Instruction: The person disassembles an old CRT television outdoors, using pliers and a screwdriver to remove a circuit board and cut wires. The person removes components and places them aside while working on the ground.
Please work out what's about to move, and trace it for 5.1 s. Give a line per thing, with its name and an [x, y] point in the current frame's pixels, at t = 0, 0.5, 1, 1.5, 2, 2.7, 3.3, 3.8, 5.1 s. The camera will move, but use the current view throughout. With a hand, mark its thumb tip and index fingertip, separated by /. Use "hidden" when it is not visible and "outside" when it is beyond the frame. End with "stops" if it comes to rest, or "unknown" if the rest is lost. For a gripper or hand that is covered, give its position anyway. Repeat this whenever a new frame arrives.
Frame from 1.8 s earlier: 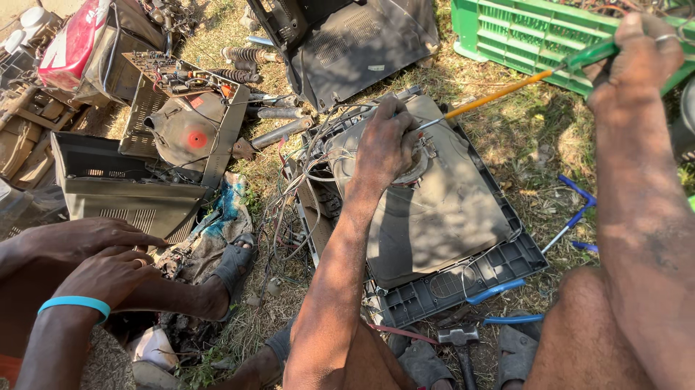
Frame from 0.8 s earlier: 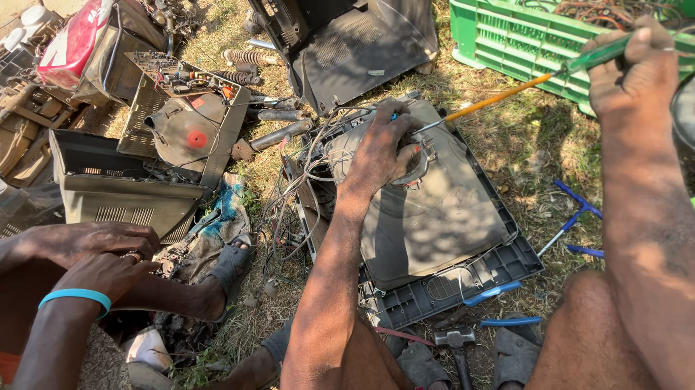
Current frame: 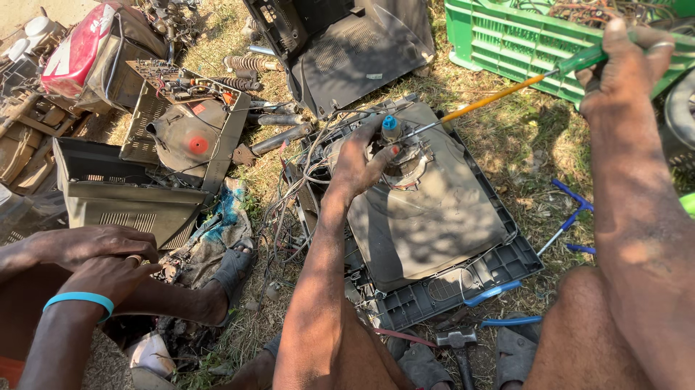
right hand: [615, 36]/[633, 34] [624, 29]/[637, 31] [623, 33]/[639, 38] [627, 29]/[644, 31] [630, 31]/[639, 33] [614, 46]/[635, 26] [613, 45]/[644, 26] [622, 35]/[642, 21] [636, 21]/[654, 21]

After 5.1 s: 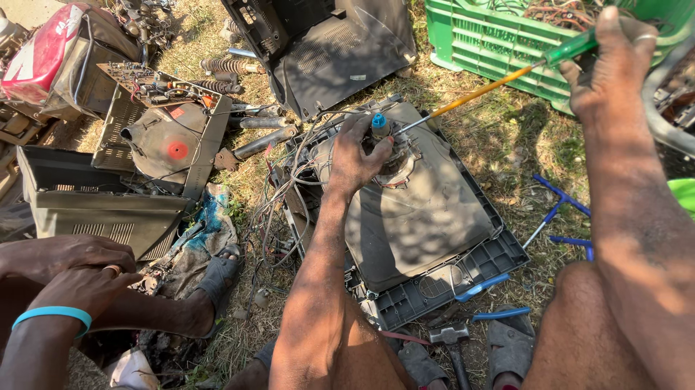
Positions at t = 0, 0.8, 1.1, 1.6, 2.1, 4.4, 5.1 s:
long screwdriver with green handle and yellow shaft: [519, 74] [526, 76] [561, 72] [416, 122] [431, 181] outside [637, 241]
small CRT neck clamp ring: [382, 138] [383, 137] [383, 136] [383, 133] [384, 131] [555, 322] hidden
left hand: [388, 141]/[375, 115] [389, 138]/[377, 115] [395, 137]/[377, 120] [387, 140]/[378, 113] [375, 136]/[374, 115] [560, 322]/[563, 317] [492, 245]/[497, 227]
right hand: [609, 21]/[624, 21] [613, 31]/[610, 25] outside [399, 131]/[407, 121] [394, 132]/[400, 137] [672, 238]/[686, 240] outside/[693, 151]

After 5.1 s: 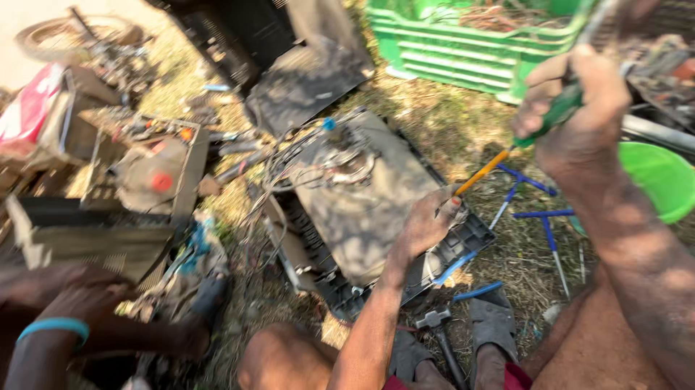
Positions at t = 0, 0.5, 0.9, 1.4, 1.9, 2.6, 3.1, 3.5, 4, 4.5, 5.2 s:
long screwdriver with green handle and yellow shaft: [504, 156] [432, 156] [418, 166] [394, 180] [416, 198] [476, 213] stops
left hand: [447, 211]/[450, 195] [345, 161]/[340, 148] [353, 147]/[327, 123] [347, 135]/[324, 112] [333, 133]/[322, 112] [322, 121]/[325, 113] [322, 127]/[322, 122] [321, 127]/[322, 120] [322, 132]/[322, 129] [320, 129]/[319, 122] [318, 131]/[319, 124]
right hand: [583, 59]/[543, 90] [458, 164]/[456, 153] [424, 187]/[425, 186] [396, 203]/[396, 200] [407, 222]/[412, 221] [346, 116]/[342, 112] [339, 109]/[334, 108] [353, 112]/[349, 108] [353, 121]/[355, 118] stops

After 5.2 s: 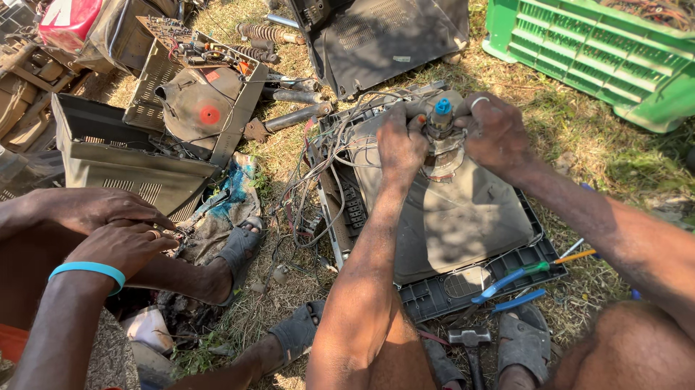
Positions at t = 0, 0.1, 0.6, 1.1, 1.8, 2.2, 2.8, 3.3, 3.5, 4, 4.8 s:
left hand: [415, 121]/[419, 113] [416, 120]/[421, 111] [415, 117]/[420, 109] [427, 137]/[417, 115] [423, 136]/[419, 125] [424, 133]/[419, 126] [425, 135]/[422, 125] [425, 132]/[421, 123] [423, 130]/[420, 121] [444, 149]/[427, 115] [433, 143]/[422, 119]
right hand: [465, 118]/[463, 118] [469, 120]/[464, 119] [468, 122]/[467, 122] [466, 135]/[457, 94] [451, 141]/[454, 109] [447, 143]/[458, 110] [452, 146]/[455, 107] [452, 144]/[454, 105] [446, 143]/[453, 109] [461, 135]/[460, 113] [465, 131]/[469, 129]

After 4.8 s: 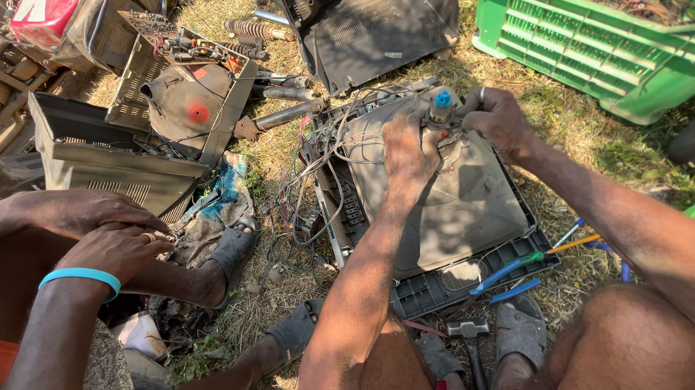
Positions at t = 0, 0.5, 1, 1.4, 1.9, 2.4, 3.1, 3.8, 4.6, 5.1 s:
left hand: [433, 136]/[422, 112] [439, 133]/[425, 112] [436, 141]/[421, 109] [443, 146]/[425, 101] [440, 140]/[419, 114] [442, 147]/[420, 113] [445, 140]/[427, 100] [445, 144]/[426, 99] [427, 122]/[420, 119] [426, 133]/[416, 101]
right hand: [464, 123]/[468, 121] [463, 132]/[461, 122] [458, 131]/[465, 127] [458, 131]/[472, 128] [436, 143]/[473, 141] [427, 156]/[456, 150] [464, 144]/[461, 98] [456, 127]/[451, 111] [456, 107]/[455, 104] [463, 111]/[456, 94]

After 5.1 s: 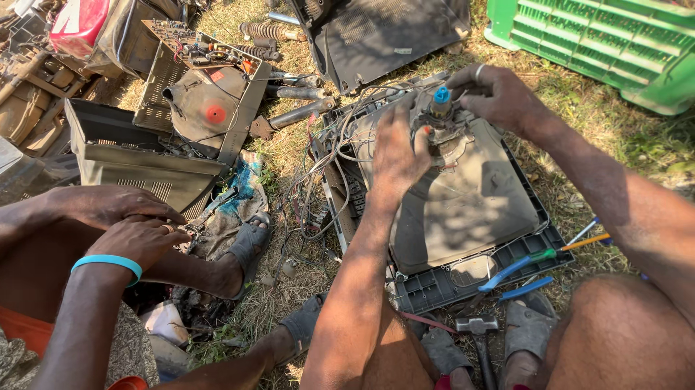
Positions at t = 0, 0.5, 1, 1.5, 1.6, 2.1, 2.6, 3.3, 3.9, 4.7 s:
left hand: [423, 128]/[413, 96] [431, 129]/[423, 103] [438, 132]/[427, 100] [438, 132]/[428, 96] [439, 131]/[429, 95] [441, 130]/[428, 99] [438, 128]/[427, 99] [421, 122]/[417, 107] [417, 113]/[423, 104] [417, 112]/[421, 98]
right hand: [463, 105]/[457, 88] [452, 125]/[450, 106] [461, 121]/[465, 103] [458, 125]/[470, 120] [457, 127]/[468, 121] [458, 125]/[465, 120] [455, 126]/[462, 122] [459, 116]/[459, 108] [460, 111]/[465, 113] [458, 118]/[464, 116]

